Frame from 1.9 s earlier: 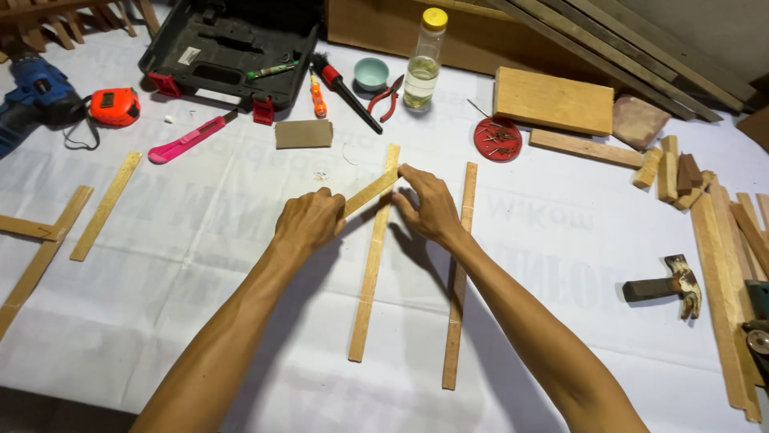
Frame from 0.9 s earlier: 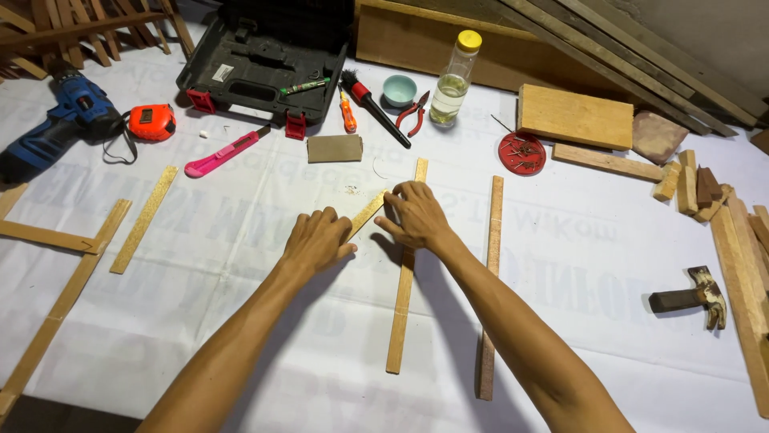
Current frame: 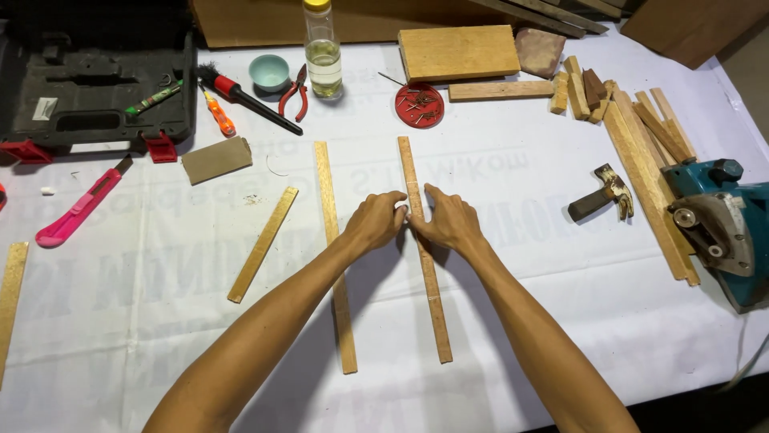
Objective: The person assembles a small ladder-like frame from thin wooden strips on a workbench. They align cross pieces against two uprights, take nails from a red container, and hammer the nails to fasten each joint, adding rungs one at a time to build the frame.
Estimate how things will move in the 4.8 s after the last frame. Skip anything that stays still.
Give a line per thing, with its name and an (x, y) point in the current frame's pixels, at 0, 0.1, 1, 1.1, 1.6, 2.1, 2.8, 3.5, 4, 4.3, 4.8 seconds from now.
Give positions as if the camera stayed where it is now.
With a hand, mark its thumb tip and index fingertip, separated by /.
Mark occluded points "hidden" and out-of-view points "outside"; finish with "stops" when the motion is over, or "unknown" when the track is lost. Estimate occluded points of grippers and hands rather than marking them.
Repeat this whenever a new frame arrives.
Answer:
short wooden cross strip: (264, 243) (264, 243) (264, 243) (264, 243) (264, 243) (264, 243) (227, 263) (214, 218) (329, 176) (385, 180) (416, 194)
long reddish wooden strip: (424, 245) (425, 247) (461, 241) (460, 241) (459, 245) (454, 238) stops
left hand: (402, 208)/(404, 200) (407, 208)/(409, 196) (459, 203)/(450, 193) (457, 204)/(449, 194) (458, 209)/(451, 195) (413, 224)/(401, 234) (228, 268)/(207, 256) (195, 238)/(181, 231) (322, 195)/(311, 188) (374, 200)/(365, 189) (423, 198)/(418, 199)
right hand: (412, 217)/(430, 187) (418, 219)/(427, 191) (462, 213)/(462, 188) (463, 215)/(466, 188) (460, 221)/(463, 194) (432, 224)/(432, 197) (250, 223)/(232, 215) (236, 200)/(240, 195) (369, 181)/(364, 176) (423, 195)/(430, 193) (463, 204)/(462, 187)

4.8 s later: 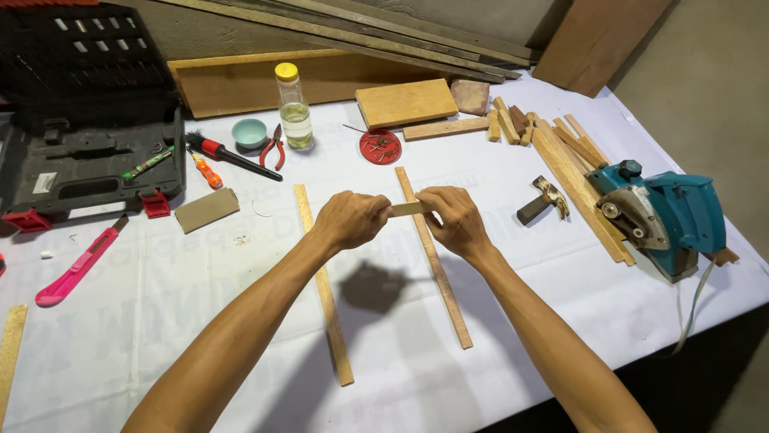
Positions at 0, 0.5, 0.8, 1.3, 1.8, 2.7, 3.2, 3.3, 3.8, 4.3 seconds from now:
short wooden cross strip: (384, 212) (377, 200) (366, 203) (358, 220) (353, 216) stops
long reddish wooden strip: (431, 255) (431, 255) (431, 255) (425, 260) (419, 271) stops
left hand: (388, 209)/(384, 212) (393, 213)/(393, 188) (389, 206)/(392, 192) (380, 218)/(379, 207) (372, 214)/(373, 202) stops
right hand: (423, 212)/(419, 197) (417, 202)/(414, 185) (413, 208)/(410, 174) (409, 213)/(416, 195) (402, 219)/(416, 200) (402, 224)/(408, 201) (400, 227)/(407, 203) (400, 228)/(406, 204) (404, 214)/(403, 204) (402, 215)/(402, 203)

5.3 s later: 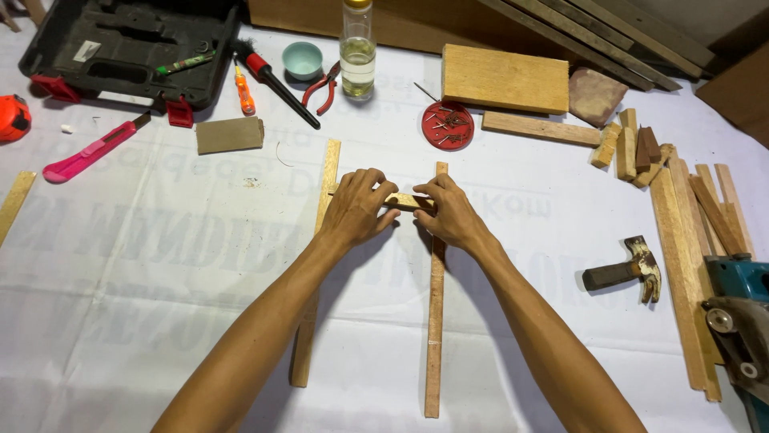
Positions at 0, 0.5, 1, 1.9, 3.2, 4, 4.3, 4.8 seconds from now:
long pale wooden strip: (316, 260) (316, 260) (318, 258) (331, 261) (335, 260) (325, 258) stops
left hand: (396, 215)/(392, 193) (330, 221)/(299, 198) (327, 224)/(315, 212) (330, 227)/(318, 219) (355, 214)/(343, 186) (410, 203)/(417, 200) (409, 203)/(420, 196) (410, 204)/(413, 203)
right hand: (417, 214)/(416, 189) (343, 201)/(339, 178) (346, 198)/(341, 186) (343, 199)/(338, 187) (384, 217)/(380, 190) (439, 229)/(456, 212) (438, 228)/(455, 207) (438, 227)/(453, 214)

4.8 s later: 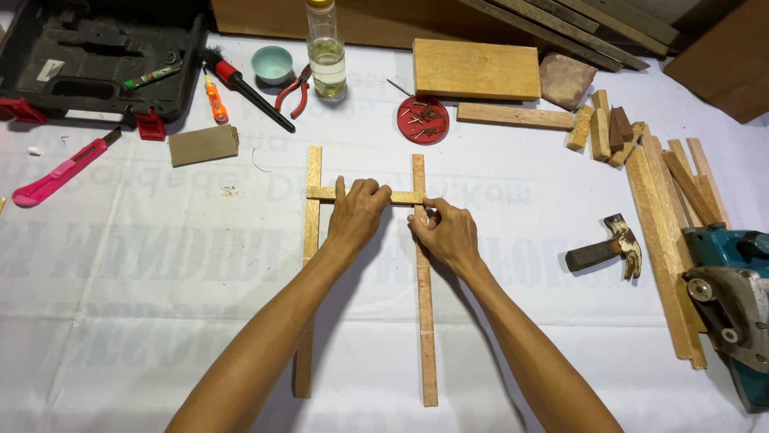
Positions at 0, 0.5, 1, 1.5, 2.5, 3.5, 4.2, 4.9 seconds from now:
long reddish wooden strip: (424, 277) (426, 273) (424, 271) (421, 272) (424, 249) stops
left hand: (382, 200)/(386, 199) (378, 203)/(383, 196) (368, 204)/(374, 201) (378, 207)/(375, 201) (411, 100)/(406, 105) (406, 90)/(413, 87) (404, 90)/(408, 93) (419, 89)/(422, 75)
right hand: (413, 220)/(427, 207) (415, 211)/(427, 209) (412, 211)/(426, 197) (412, 213)/(425, 201) (450, 105)/(452, 103) (427, 96)/(431, 94) (424, 99)/(429, 95) (438, 86)/(441, 79)

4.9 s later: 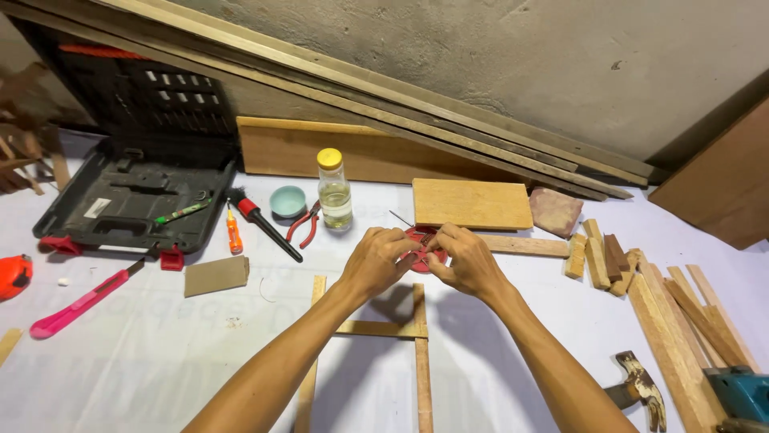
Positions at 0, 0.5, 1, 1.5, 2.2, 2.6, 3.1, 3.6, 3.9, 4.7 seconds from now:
small metal nail: (421, 251) (401, 312) (297, 357) (291, 337) (289, 334) (293, 331) (293, 332) hidden hidden (289, 333)
left hand: (414, 260)/(417, 248) (396, 316)/(392, 315) (295, 362)/(299, 348) (276, 333)/(278, 332) (286, 327)/(287, 335) (293, 325)/(288, 339) (296, 327)/(291, 338) (293, 322)/(287, 339) (294, 327)/(288, 339) (278, 324)/(287, 337)
right hand: (432, 258)/(434, 252) (408, 310)/(407, 302) (306, 349)/(308, 344) (300, 330)/(301, 328) (299, 327)/(300, 325) (298, 329)/(300, 327) (297, 331)/(299, 329) (298, 332)/(300, 329) (298, 331)/(300, 329) (308, 334)/(298, 322)

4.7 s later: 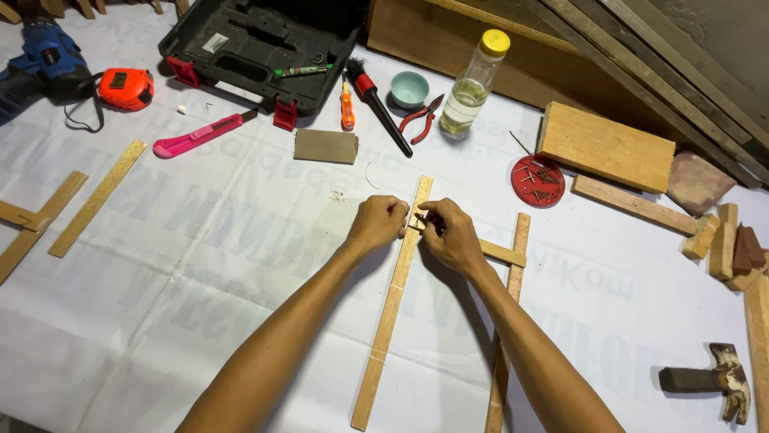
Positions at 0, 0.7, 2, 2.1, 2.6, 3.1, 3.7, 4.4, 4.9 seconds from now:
claw hammer with dark handle: (714, 380) (714, 380) (745, 385) (743, 383) outside (599, 284) (413, 235) (391, 204) (399, 210)
small metal nail: (416, 215) hidden (526, 252) (526, 252) hidden hidden hidden (425, 226) (427, 227)
left hand: (406, 204)/(407, 220) (469, 241)/(467, 221) outside outside outside (616, 325)/(619, 306) (416, 275)/(408, 256) (383, 224)/(383, 213) (393, 225)/(388, 220)
right hand: (431, 223)/(422, 209) (545, 281)/(553, 239) outside outside outside (671, 335)/(665, 320) (474, 255)/(474, 248) (434, 235)/(435, 228) (432, 236)/(435, 232)

